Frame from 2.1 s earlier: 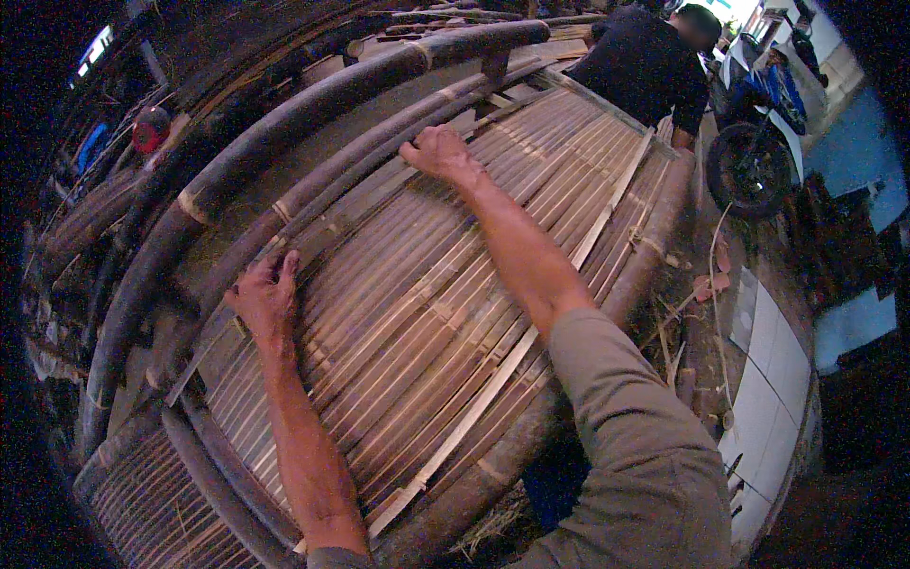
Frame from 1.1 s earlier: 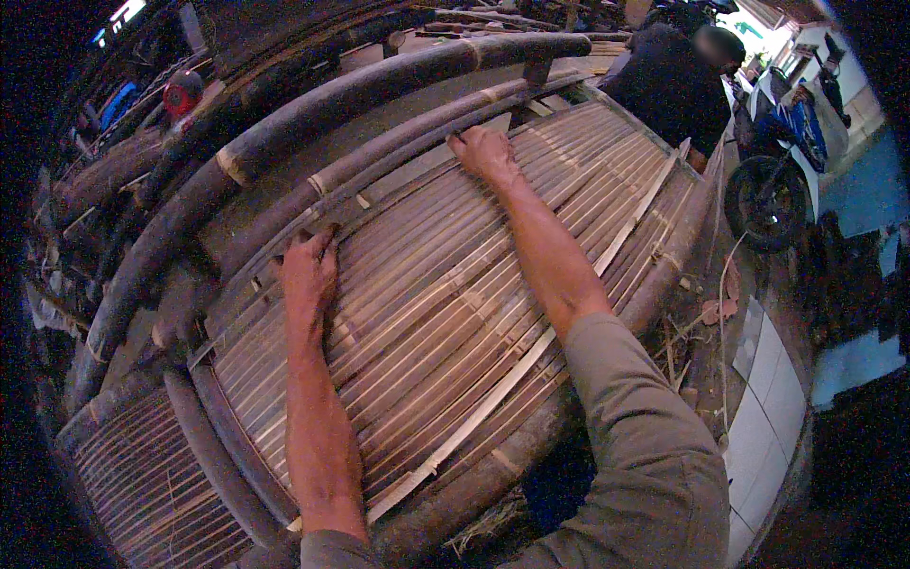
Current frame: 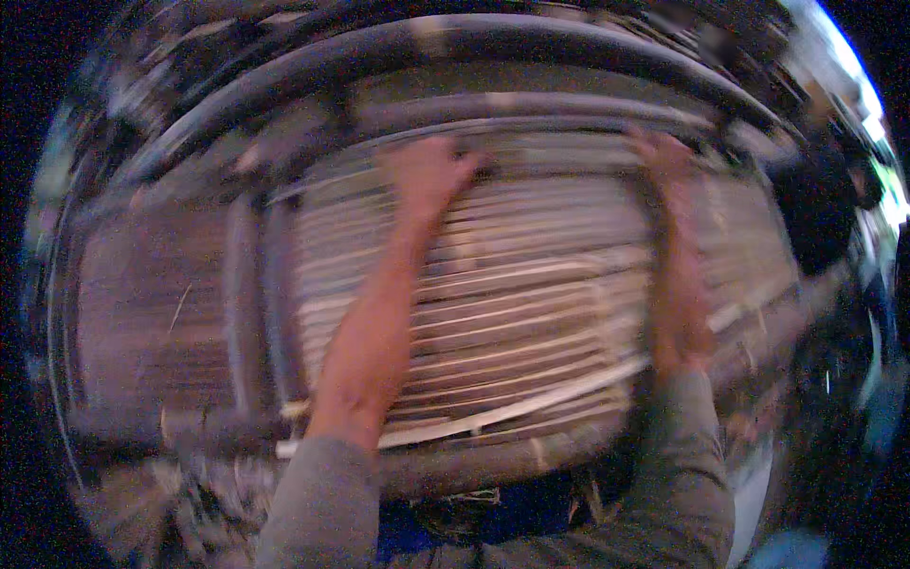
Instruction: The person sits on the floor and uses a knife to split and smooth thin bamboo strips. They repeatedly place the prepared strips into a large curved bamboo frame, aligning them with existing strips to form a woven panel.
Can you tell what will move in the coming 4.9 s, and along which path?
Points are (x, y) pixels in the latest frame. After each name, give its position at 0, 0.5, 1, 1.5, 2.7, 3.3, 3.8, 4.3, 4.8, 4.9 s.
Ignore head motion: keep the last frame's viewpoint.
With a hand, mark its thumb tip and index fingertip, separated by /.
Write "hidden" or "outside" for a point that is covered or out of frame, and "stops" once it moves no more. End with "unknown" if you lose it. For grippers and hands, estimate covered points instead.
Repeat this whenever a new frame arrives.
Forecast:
thin grey-brown bamboo strip: (547, 151) (543, 138) (543, 152) (534, 147) (590, 53) (539, 223) (409, 146) (301, 456) (295, 566) (290, 561)
left hand: (473, 156)/(444, 154) (460, 154)/(423, 153) (469, 153)/(447, 150) (458, 152)/(434, 152) (519, 177)/(501, 165) (523, 184)/(516, 157) (443, 448)/(410, 401) (472, 538)/(470, 520) (433, 568)/(421, 534) (416, 556)/(407, 533)
right hand: (622, 128)/(642, 136) (604, 131)/(617, 136) (608, 139)/(623, 137) (604, 134)/(617, 140) (531, 49)/(580, 59) (541, 209)/(551, 200) (566, 173)/(574, 144) (460, 467)/(470, 464) outside/(327, 562) outside/(307, 559)

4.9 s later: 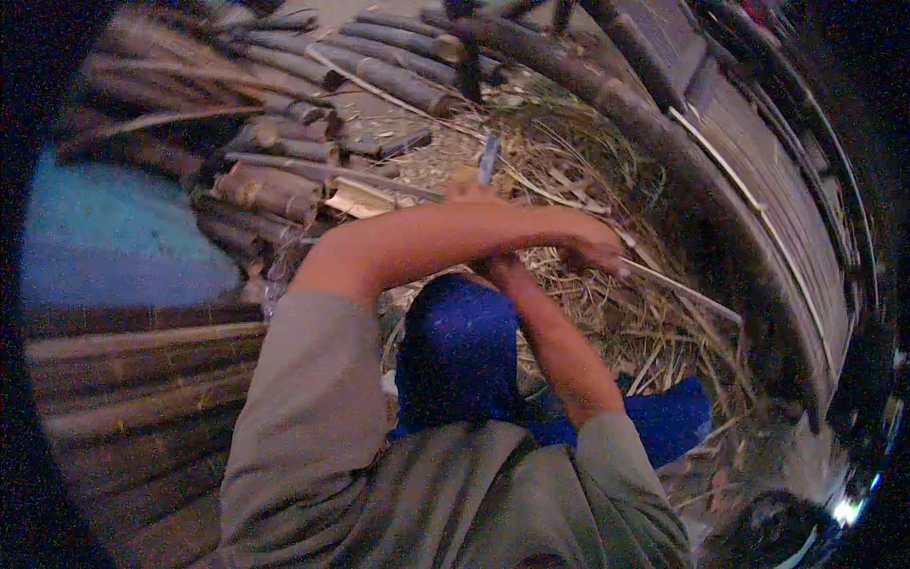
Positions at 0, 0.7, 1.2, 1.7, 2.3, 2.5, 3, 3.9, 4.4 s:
thin grey-brown bamboo strip: (434, 195) (364, 175) (351, 164) (381, 165) (384, 168) stops
long steel knife with dark handle: (488, 162) (489, 187) (517, 215) (508, 203) (495, 176) (497, 177) (498, 180) (501, 176) (525, 150)
left hand: (630, 278)/(614, 265) (400, 177)/(381, 176) (376, 165)/(362, 160) (435, 173)/(434, 162) (438, 177)/(437, 169) stops
right hand: (451, 222)/(463, 209) (465, 250)/(487, 220) (509, 253)/(513, 247) (503, 247)/(511, 247) (489, 214)/(498, 218) (489, 217)/(496, 224) (488, 216)/(498, 224) (487, 207)/(495, 213) (489, 201)/(501, 205)

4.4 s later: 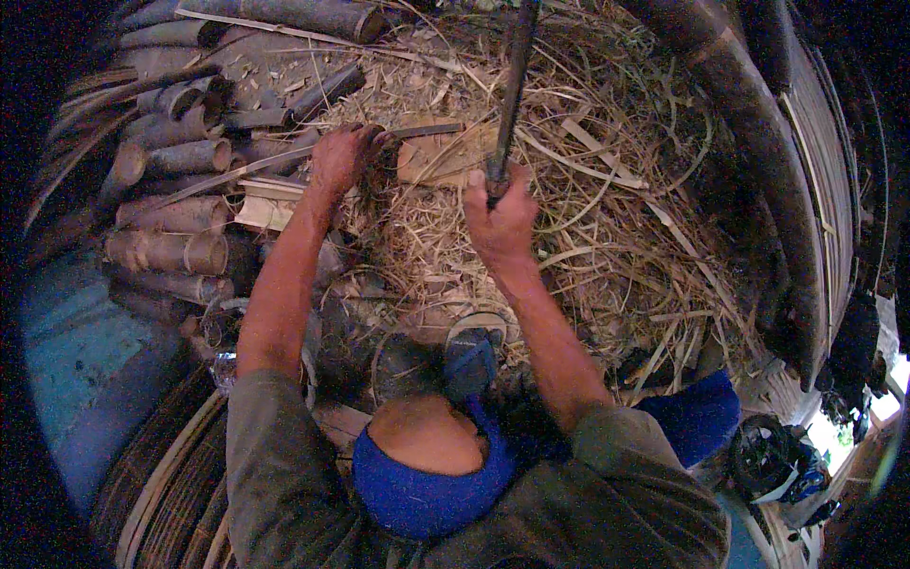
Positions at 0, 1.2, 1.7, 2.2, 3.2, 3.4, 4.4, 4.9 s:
thin grey-brown bamboo strip: (293, 154) (297, 136) (545, 161) (637, 144) (832, 162) (852, 174) (839, 164) (838, 163)
long steel knife with dark handle: (515, 88) (454, 144) (492, 167) (510, 175) (554, 195) (554, 195) hidden hidden
left hand: (381, 138)/(373, 127) (334, 132)/(322, 128) (622, 158)/(614, 142) (590, 143)/(555, 108) (826, 138)/(817, 108) (845, 152)/(836, 128) (832, 134)/(828, 120) (833, 140)/(829, 126)
right hand: (466, 178)/(484, 177) (454, 188)/(452, 202) (479, 208)/(474, 181) (804, 230)/(781, 222) (815, 236)/(827, 245) (816, 241)/(827, 248) (816, 254)/(826, 255) (854, 198)/(862, 201)

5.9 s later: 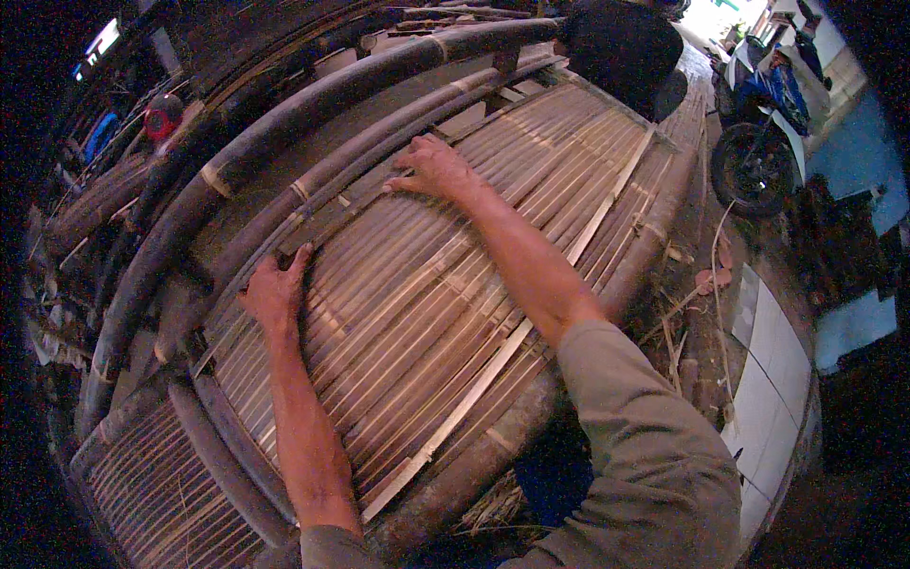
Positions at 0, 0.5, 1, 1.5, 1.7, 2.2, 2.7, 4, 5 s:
thin grey-brown bamboo strip: (355, 199) (317, 229) (310, 232) (321, 224) (319, 225) (319, 238) (321, 241) (344, 215) (476, 190)
left hand: (306, 247)/(282, 260) (310, 247)/(276, 264) (319, 235)/(289, 256) (325, 234)/(296, 253) (324, 235)/(297, 255) (320, 245)/(293, 266) (317, 246)/(303, 265) (317, 244)/(306, 265) (300, 245)/(276, 247)
right hand: (389, 189)/(396, 165) (405, 164)/(415, 146) (416, 139)/(420, 122) (425, 133)/(429, 115) (421, 137)/(424, 120) (410, 158)/(413, 139) (399, 181)/(409, 171) (412, 163)/(430, 153) (479, 374)/(485, 341)

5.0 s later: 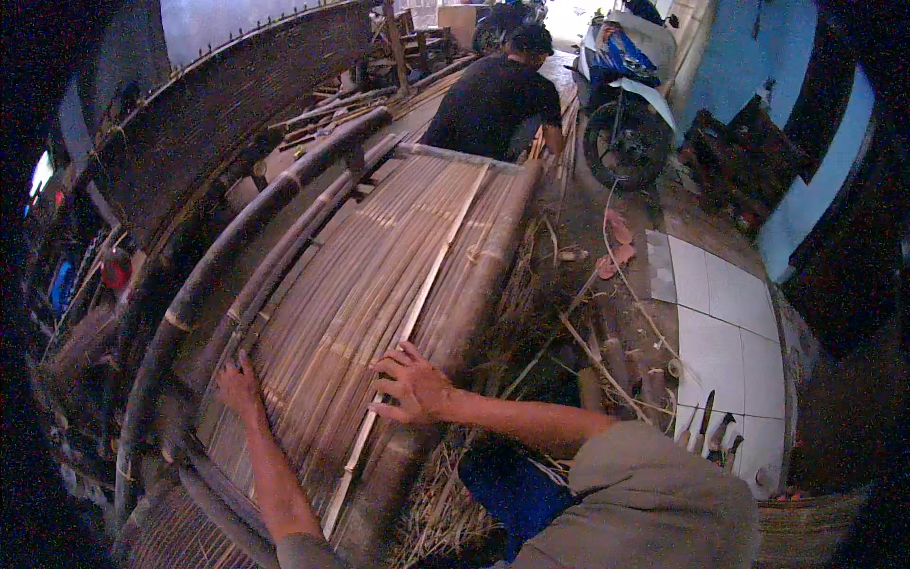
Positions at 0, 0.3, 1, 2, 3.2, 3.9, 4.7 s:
long bamboo strip with one pale face: (419, 302) (419, 302) (389, 412) (374, 419) hidden hidden hidden
left hand: (246, 352)/(232, 359) (294, 411)/(282, 402) (365, 487)/(352, 482) (355, 499)/(345, 498) unknown
right hand: (379, 408)/(379, 384) (376, 396)/(380, 374) (380, 379)/(381, 363) (421, 341)/(418, 337) outside outside outside

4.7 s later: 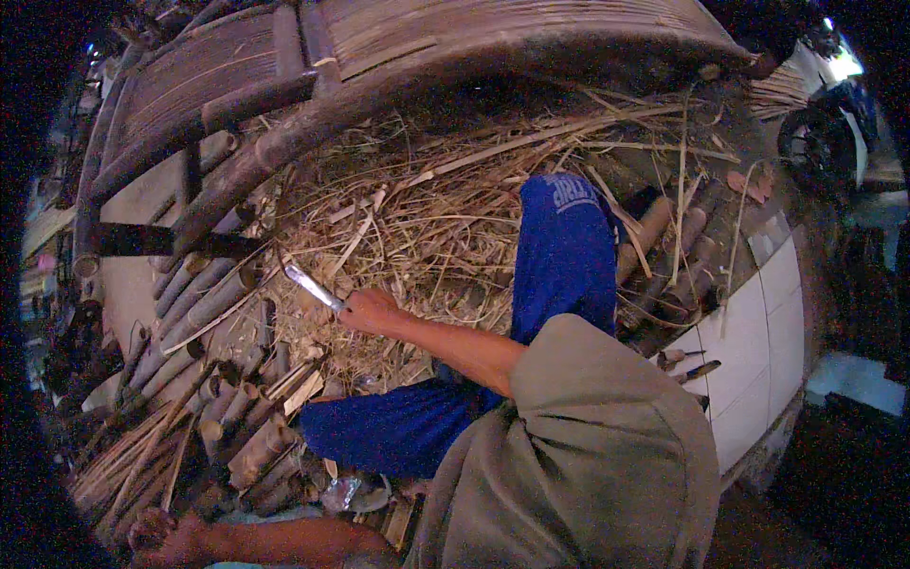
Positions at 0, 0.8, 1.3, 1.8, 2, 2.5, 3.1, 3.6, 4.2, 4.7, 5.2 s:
long bamboo strip with one pale face: (149, 538) (166, 509) (175, 523) (180, 523) (178, 511) (165, 498) hidden (167, 546) (175, 549) (174, 549) (178, 542)
long steel knife with dark handle: (318, 290) (328, 293) (331, 294) (380, 296) (377, 294) (424, 256) (373, 265) (296, 342) (257, 393) (188, 473) (207, 439)
left hand: (130, 535)/(129, 513) (135, 545)/(142, 523) (147, 555)/(156, 533) (154, 562)/(162, 530) (150, 553)/(157, 521) (136, 531)/(140, 501) unknown
right hand: (341, 318)/(351, 311) (369, 331)/(366, 307) (365, 320)/(359, 285) (401, 310)/(408, 272) (416, 310)/(403, 261) (453, 247)/(441, 226) (396, 288)/(405, 276) (372, 368)/(361, 338) (327, 413)/(319, 391) (279, 483)/(260, 461) (286, 454)/(277, 433)

